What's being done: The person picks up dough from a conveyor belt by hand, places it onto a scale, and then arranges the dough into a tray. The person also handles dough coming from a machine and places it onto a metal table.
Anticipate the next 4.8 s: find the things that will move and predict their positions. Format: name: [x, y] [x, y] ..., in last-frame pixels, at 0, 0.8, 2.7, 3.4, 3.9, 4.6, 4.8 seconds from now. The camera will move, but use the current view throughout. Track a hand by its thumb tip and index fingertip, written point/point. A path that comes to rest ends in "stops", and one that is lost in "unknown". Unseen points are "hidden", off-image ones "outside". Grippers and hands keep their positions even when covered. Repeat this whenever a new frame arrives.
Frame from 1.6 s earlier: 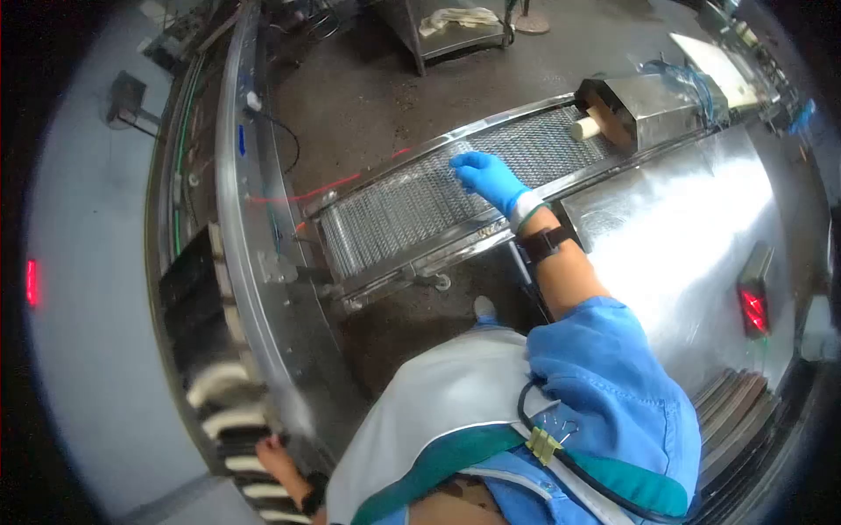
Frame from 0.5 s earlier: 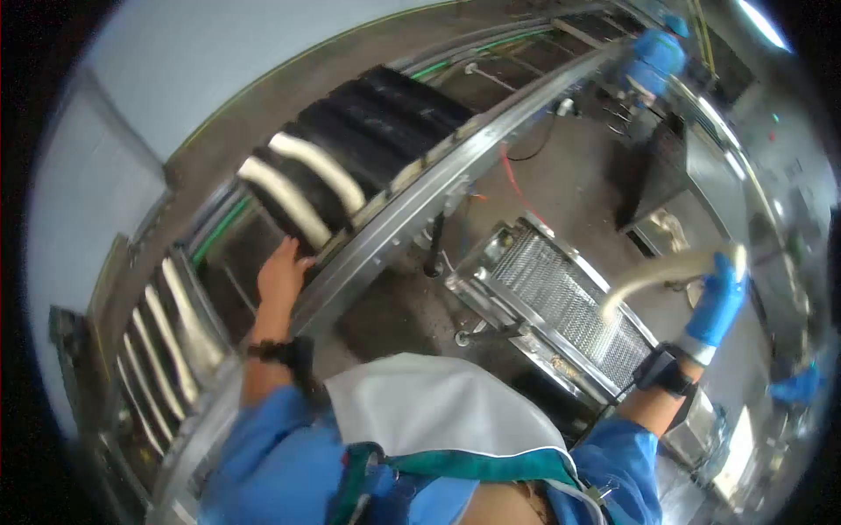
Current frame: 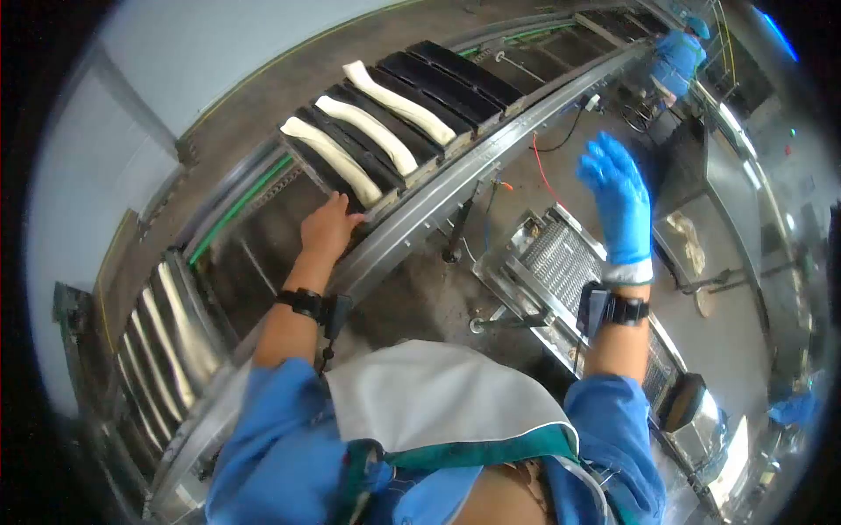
black five-slot baking tray: [401, 127] [595, 132] [566, 189] [599, 189] [587, 205] [621, 208] [690, 222]
long dough roll: hidden [695, 365] [704, 179] [635, 173] stops
long dough roll: hidden hidden hidden hidden [688, 376] [703, 155] [672, 157]
left hand: [358, 219]/[342, 201] [445, 189]/[426, 179] [442, 248]/[433, 241] [440, 257]/[431, 241] [408, 287]/[396, 271] [397, 321]/[378, 302] [456, 254]/[431, 228]
right hand: [617, 171]/[609, 143] [654, 393]/[656, 400] [727, 181]/[720, 160] [676, 338]/[679, 336] [671, 376]/[675, 373] [726, 187]/[714, 156] [712, 224]/[698, 201]

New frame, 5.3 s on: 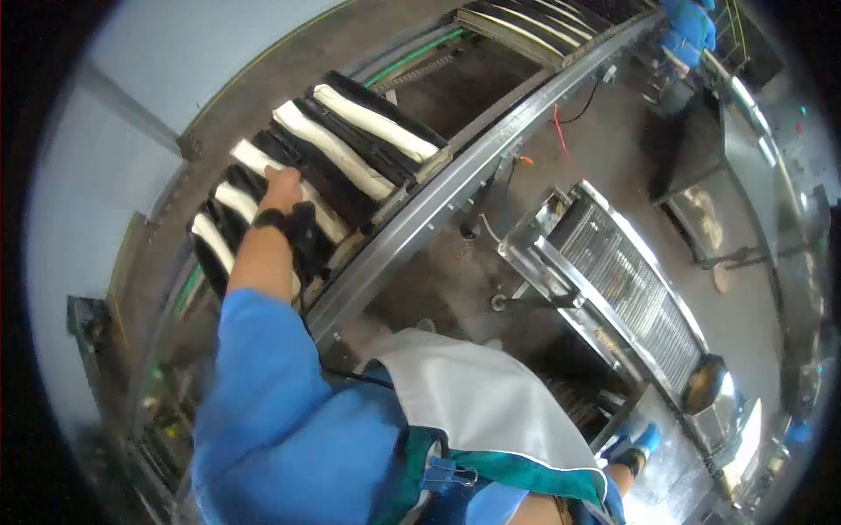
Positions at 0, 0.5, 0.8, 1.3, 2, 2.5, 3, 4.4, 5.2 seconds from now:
black five-slot baking tray: [315, 184] [315, 184] [315, 184] [249, 265] hidden hidden hidden hidden hidden
black five-slot baking tray: hidden hidden hidden hidden hidden hidden [607, 85] [607, 85] [483, 109]
long dough roll: [289, 188] [234, 203] [234, 203] [234, 203] hidden hidden hidden hidden hidden
long dough roll: [334, 150] [293, 188] [271, 225] [218, 227] hidden hidden hidden hidden hidden
long dough roll: hidden [699, 359] [699, 359] [699, 359] [699, 359] [700, 341] [678, 346] [398, 109] [368, 169]
long dough roll: hidden hidden hidden hidden hidden [697, 360] [695, 367] [409, 139] [409, 139]
left hand: [296, 186]/[297, 176] [288, 176]/[282, 155] [254, 217]/[259, 207] [254, 263]/[252, 256] [575, 203]/[576, 188] [635, 286]/[640, 270] [590, 313]/[606, 292] [440, 117]/[435, 113] [416, 167]/[408, 167]
right hand: [655, 413]/[655, 410] [628, 430]/[628, 430] [631, 430]/[633, 428] [637, 398]/[650, 413] [640, 371]/[657, 380] [644, 382]/[662, 381] [681, 352]/[689, 342] [595, 154]/[589, 124] [660, 364]/[661, 361]

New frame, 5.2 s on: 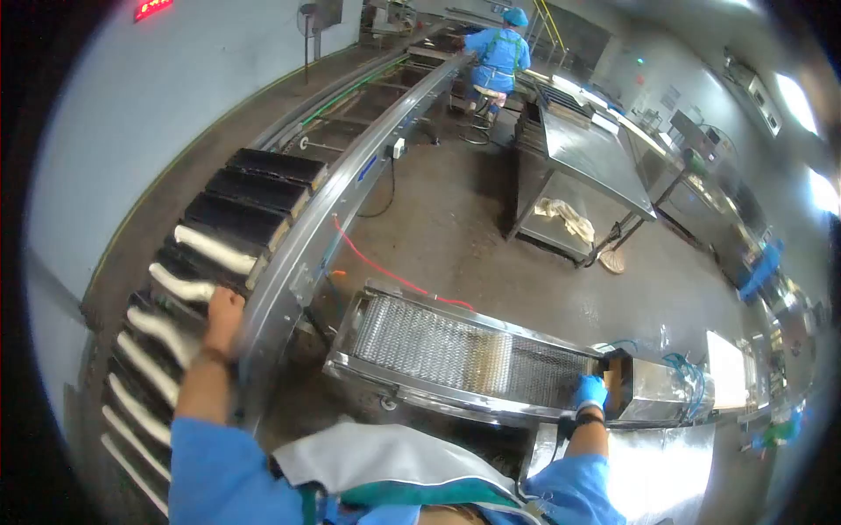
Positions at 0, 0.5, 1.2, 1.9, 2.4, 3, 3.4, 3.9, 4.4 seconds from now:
black five-slot baking tray: [236, 230] [202, 255] [201, 250] [221, 247] [209, 272] [175, 294] [168, 301] [174, 268] [216, 223]
long dough roll: hidden [599, 331] [209, 247] stops
long dough roll: hidden hidden hidden hidden hidden [509, 288] [219, 239] [219, 239] [225, 199]
left hand: [238, 297]/[233, 298] [225, 329]/[218, 331] [241, 305]/[236, 311] [242, 301]/[233, 308] [218, 338]/[210, 348] [211, 361]/[206, 373] [214, 357]/[210, 369] [203, 337]/[198, 347] [249, 210]/[249, 208]
right hand: [580, 387]/[580, 383] [596, 332]/[595, 329] [333, 239]/[328, 208] [571, 379]/[578, 372] [585, 399]/[590, 394] [565, 267]/[570, 237] [277, 284]/[267, 255] [570, 400]/[571, 395] [561, 413]/[565, 409]

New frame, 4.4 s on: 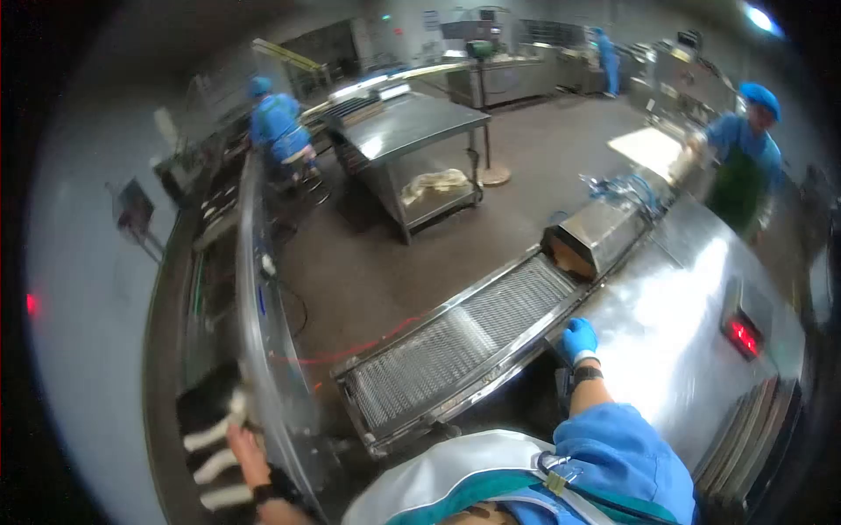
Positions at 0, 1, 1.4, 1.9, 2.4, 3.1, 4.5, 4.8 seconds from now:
black five-slot baking tray: [221, 453] [225, 458] outside outside outside outside hidden hidden
long dough roll: [213, 432] [228, 487] outside outside outside hidden hidden hidden
long dough roll: hidden [540, 266] [561, 293] [419, 375] outside outside hidden hidden
long dough roll: hidden [747, 285] [747, 285] [747, 285] [747, 285] [747, 285] [771, 413] [780, 439]
long dough roll: hidden hidden hidden hidden hidden [547, 280] [565, 323] [604, 339]
left hand: [233, 425]/[232, 422] [255, 460]/[249, 457] [286, 515]/[293, 524] outside outside outside [570, 388]/[562, 369] [625, 409]/[614, 383]
right hand: [569, 331]/[569, 325] [510, 285]/[511, 275] [534, 324]/[531, 313] [435, 402]/[417, 365] outside [662, 400]/[660, 399] [747, 436]/[749, 433] [731, 465]/[744, 455]

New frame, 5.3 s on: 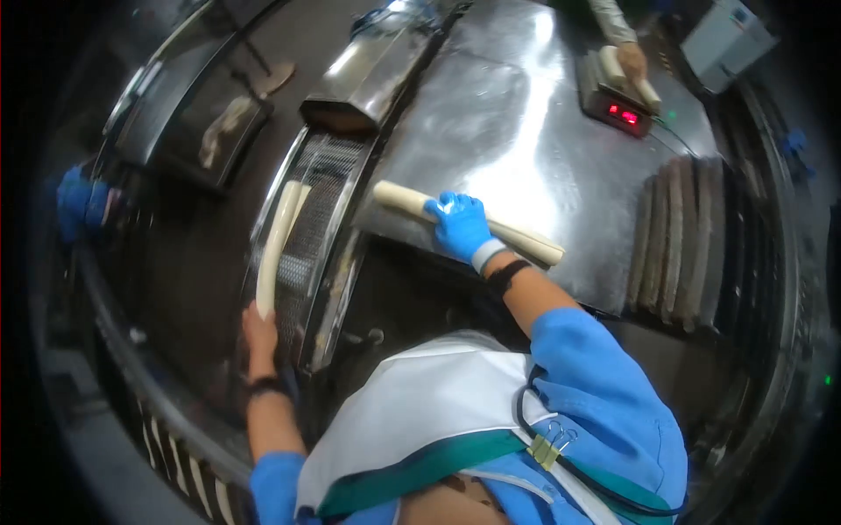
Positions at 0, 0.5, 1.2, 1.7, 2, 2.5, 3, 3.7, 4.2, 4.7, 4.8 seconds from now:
long dough roll: [467, 223] [468, 191] [529, 187] [509, 227] [486, 154] [472, 206] outside outside stops
long dough roll: [275, 249] [250, 299] [493, 148] [487, 210] [458, 169] [470, 222] outside outside outside outside outside
left hand: [270, 312]/[256, 302] [259, 328]/[243, 329] [455, 177]/[491, 132] [449, 227]/[463, 207] [407, 178]/[405, 164] [288, 522]/[287, 517] outside outside outside outside outside
right hand: [441, 221]/[433, 212] [485, 213]/[469, 183] [511, 195]/[499, 159] [559, 228]/[548, 207] [529, 190]/[521, 161] [516, 255]/[512, 235] outside outside [251, 477]/[254, 473] [227, 352]/[230, 350] [230, 330]/[234, 329]

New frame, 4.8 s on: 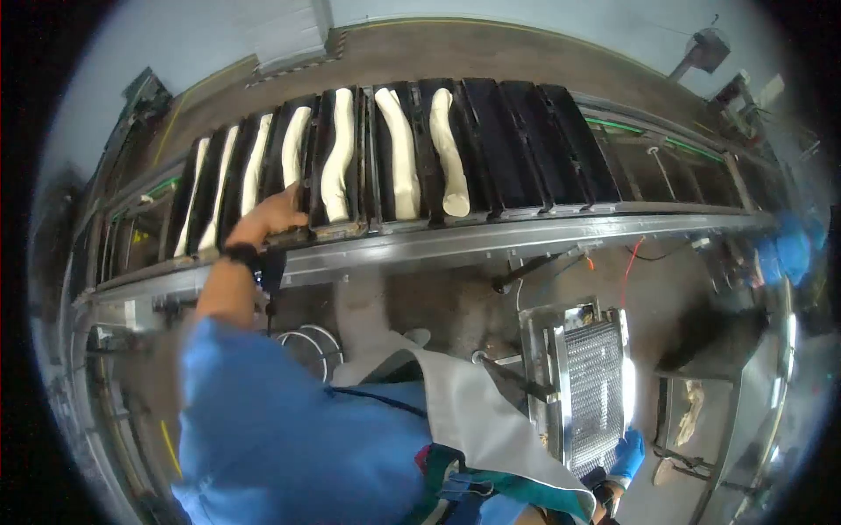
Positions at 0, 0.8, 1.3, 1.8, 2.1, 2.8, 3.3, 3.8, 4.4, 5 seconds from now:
black five-slot baking tray: [494, 148] [494, 148] [494, 148] [491, 164] [508, 167] [534, 178] [564, 166] [581, 166] [591, 156] [548, 167]
long dough roll: [448, 152] [448, 152] [448, 152] [383, 149] [399, 141] [461, 161] [521, 154] [531, 148] [531, 127] [477, 133]
long dough roll: hidden hidden hidden [627, 461] [639, 443] [690, 406] [574, 155] [574, 155] [574, 155] [518, 143]
long dough roll: hidden hidden hidden hidden hidden hidden [670, 450] [621, 476] [642, 448] [641, 445]
long dough roll: [292, 155] [269, 175] [257, 164] hidden hidden hidden hidden hidden hidden hidden
long dough roll: [339, 154] [339, 154] [308, 148] hidden hidden hidden hidden hidden hidden hidden
left hand: [301, 219]/[299, 190] [276, 240]/[282, 216] [307, 202]/[304, 201] [355, 197]/[353, 190] [416, 179]/[418, 166] [479, 229]/[472, 225] [551, 214]/[543, 214] [551, 203]/[546, 201] [546, 180]/[540, 175] [516, 177]/[530, 166]
right hand: [634, 432]/[631, 430] [619, 439]/[626, 436] [615, 449]/[625, 445] [619, 423]/[624, 419] [638, 416]/[647, 403] [717, 416]/[724, 412] [685, 295]/[701, 270] [620, 449]/[625, 443] [637, 420]/[656, 413] [629, 409]/[637, 396]

